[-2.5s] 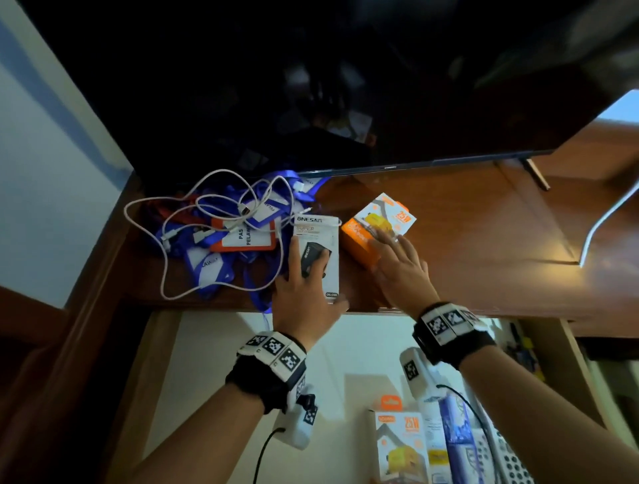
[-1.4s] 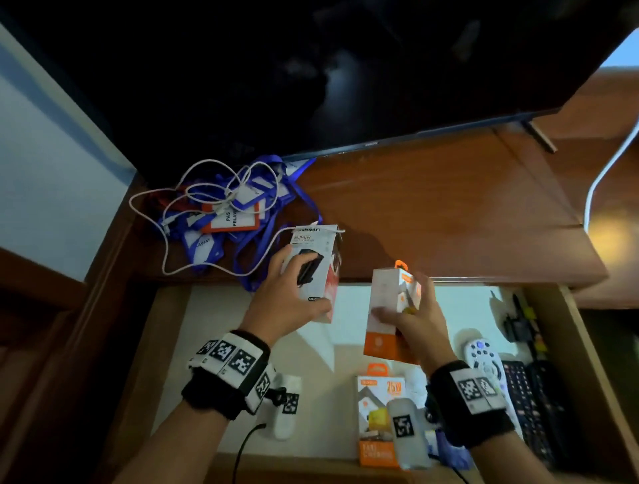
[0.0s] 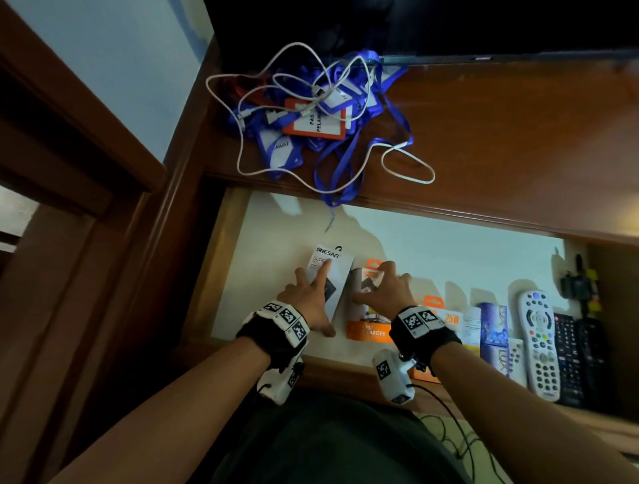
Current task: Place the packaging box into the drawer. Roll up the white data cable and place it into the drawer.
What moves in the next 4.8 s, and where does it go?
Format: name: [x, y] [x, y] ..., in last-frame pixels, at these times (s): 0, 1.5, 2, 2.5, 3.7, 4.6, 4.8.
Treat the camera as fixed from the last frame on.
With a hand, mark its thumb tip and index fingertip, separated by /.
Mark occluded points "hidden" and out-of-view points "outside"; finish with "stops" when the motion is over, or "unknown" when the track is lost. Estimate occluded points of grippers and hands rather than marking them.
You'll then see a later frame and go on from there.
white and grey charger box: [329, 281] [363, 323] [359, 313] stops
orange and white charger box: [369, 304] [411, 337] [413, 324] stops
white data cable: [305, 80] [305, 80] [305, 80] [313, 82] outside outside outside
left hand: [334, 336]/[328, 259] [356, 342]/[350, 268] [345, 222]/[346, 204] [317, 119]/[313, 89] outside outside outside
right hand: [353, 296]/[377, 274] [411, 310]/[404, 301] [431, 229]/[427, 223] [414, 234]/[444, 186] [368, 91]/[391, 10] outside outside

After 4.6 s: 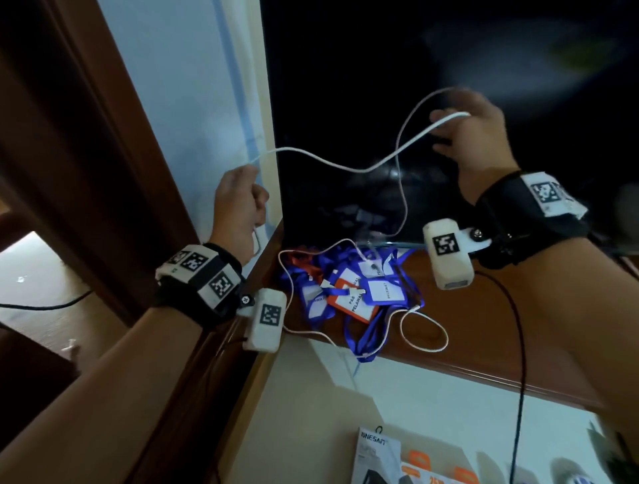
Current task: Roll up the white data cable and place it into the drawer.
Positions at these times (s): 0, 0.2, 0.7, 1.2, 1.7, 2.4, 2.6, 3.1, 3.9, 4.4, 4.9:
white data cable: [367, 169] [391, 176] [498, 212] outside outside [588, 75] [540, 109] [517, 142] [551, 165] [498, 100] [461, 146]
left hand: [254, 171]/[260, 175] [271, 166]/[279, 168] [436, 108]/[445, 120] outside [589, 10]/[551, 74] outside/[479, 11] outside [507, 85]/[519, 128] [546, 102]/[523, 140] [454, 35]/[458, 65] [445, 68]/[468, 90]
right hand: [436, 114]/[444, 93] [467, 134]/[477, 106] [606, 206]/[628, 166] outside outside [614, 137]/[638, 147] [555, 172]/[570, 194] [550, 122]/[548, 173] [588, 109]/[567, 159] [565, 184]/[565, 198] [487, 236]/[506, 257]

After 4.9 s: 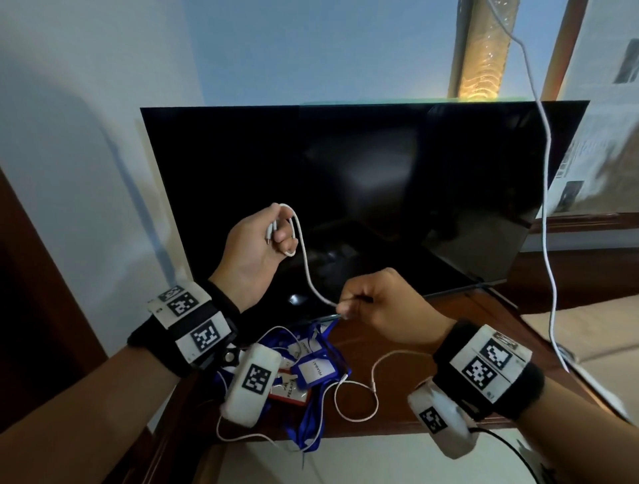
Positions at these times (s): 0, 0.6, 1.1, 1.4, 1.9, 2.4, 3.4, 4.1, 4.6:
white data cable: [300, 250] [338, 266] [344, 280] [340, 278] [331, 281] [329, 284] [332, 285] [285, 254] [309, 273]
left hand: [278, 207]/[291, 219] [328, 244]/[348, 271] [345, 245]/[339, 273] [336, 238]/[329, 268] [327, 246]/[318, 276] [323, 252]/[320, 281] [321, 254]/[329, 284] [266, 230]/[270, 248] [308, 238]/[325, 261]
right hand: [336, 303]/[348, 316] [362, 241]/[364, 268] [360, 250]/[356, 274] [352, 265]/[349, 282] [342, 272]/[342, 287] [349, 260]/[354, 268] [348, 266]/[348, 289] [357, 295]/[368, 310] [327, 296]/[340, 322]

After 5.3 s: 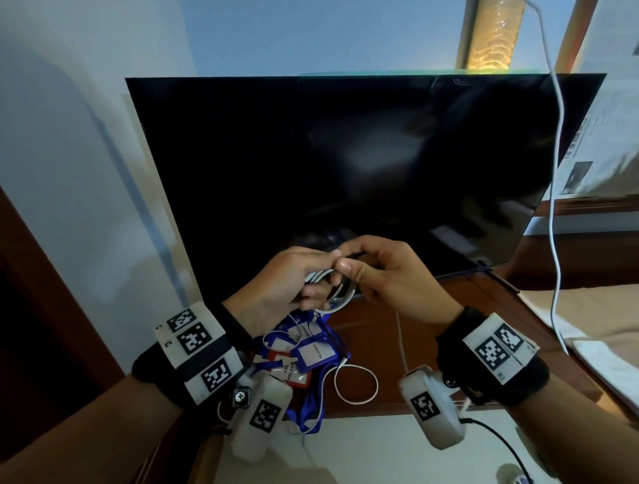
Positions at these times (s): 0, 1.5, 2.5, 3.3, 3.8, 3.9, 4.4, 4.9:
white data cable: [332, 286] [331, 272] [311, 256] [314, 276] [331, 281] [333, 283] [326, 281] [326, 282]
left hand: [340, 250]/[338, 284] [341, 247]/[344, 281] [299, 229]/[294, 254] [309, 257]/[299, 286] [324, 275]/[318, 243] [324, 276]/[325, 261] [318, 278]/[320, 278] [318, 278]/[321, 280]
right hand: [341, 262]/[337, 267] [345, 260]/[343, 270] [348, 277]/[346, 284] [332, 274]/[323, 289] [351, 279]/[349, 294] [351, 280]/[350, 296] [362, 281]/[343, 283] [357, 274]/[340, 289]

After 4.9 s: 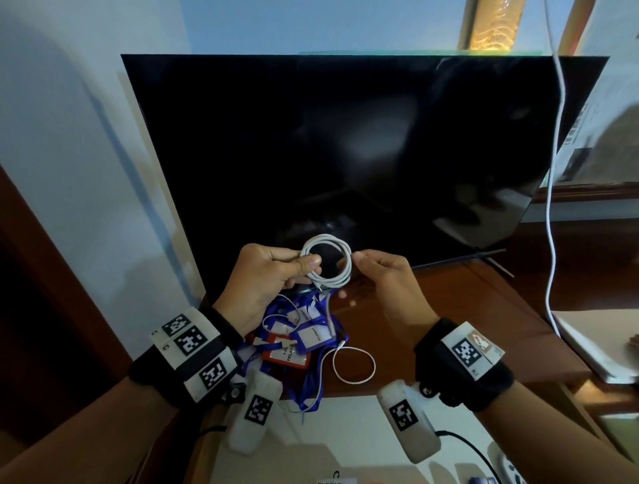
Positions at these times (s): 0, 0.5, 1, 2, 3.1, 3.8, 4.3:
white data cable: [326, 261] [332, 258] [332, 264] [327, 259] [335, 260] [337, 270] [333, 268]
left hand: [318, 258]/[321, 259] [325, 255]/[325, 257] [326, 261]/[325, 265] [320, 254]/[316, 256] [330, 264]/[330, 274] [324, 263]/[330, 265] [315, 260]/[331, 265]
right hand: [357, 254]/[340, 269] [343, 261]/[332, 266] [347, 269]/[338, 273] [346, 275]/[345, 278] [341, 273]/[336, 270] [340, 288]/[326, 277] [338, 285]/[324, 281]

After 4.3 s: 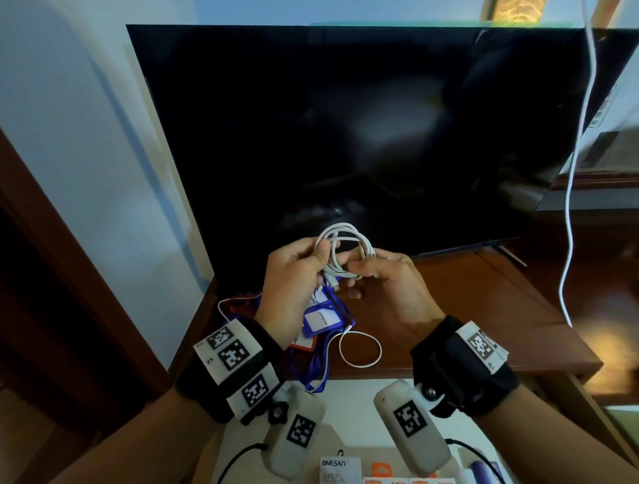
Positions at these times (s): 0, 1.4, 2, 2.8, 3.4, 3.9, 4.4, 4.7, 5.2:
white data cable: [343, 250] [345, 261] [343, 284] [265, 475] hidden hidden hidden outside outside
white data cable: [327, 356] [327, 356] [327, 356] [327, 356] [327, 356] [327, 356] [251, 376] [250, 369] [314, 319]
left hand: [325, 242]/[341, 247] [338, 247]/[354, 258] [336, 281]/[340, 282] [267, 472]/[266, 453] outside outside outside [261, 399]/[254, 367] [241, 323]/[238, 326]
right hand: [348, 268]/[334, 263] [356, 258]/[343, 277] [352, 277]/[343, 293] [331, 378]/[329, 383] [327, 371]/[332, 378] [327, 369]/[330, 372] [332, 336]/[331, 334] [334, 318]/[335, 315] [401, 263]/[409, 263]

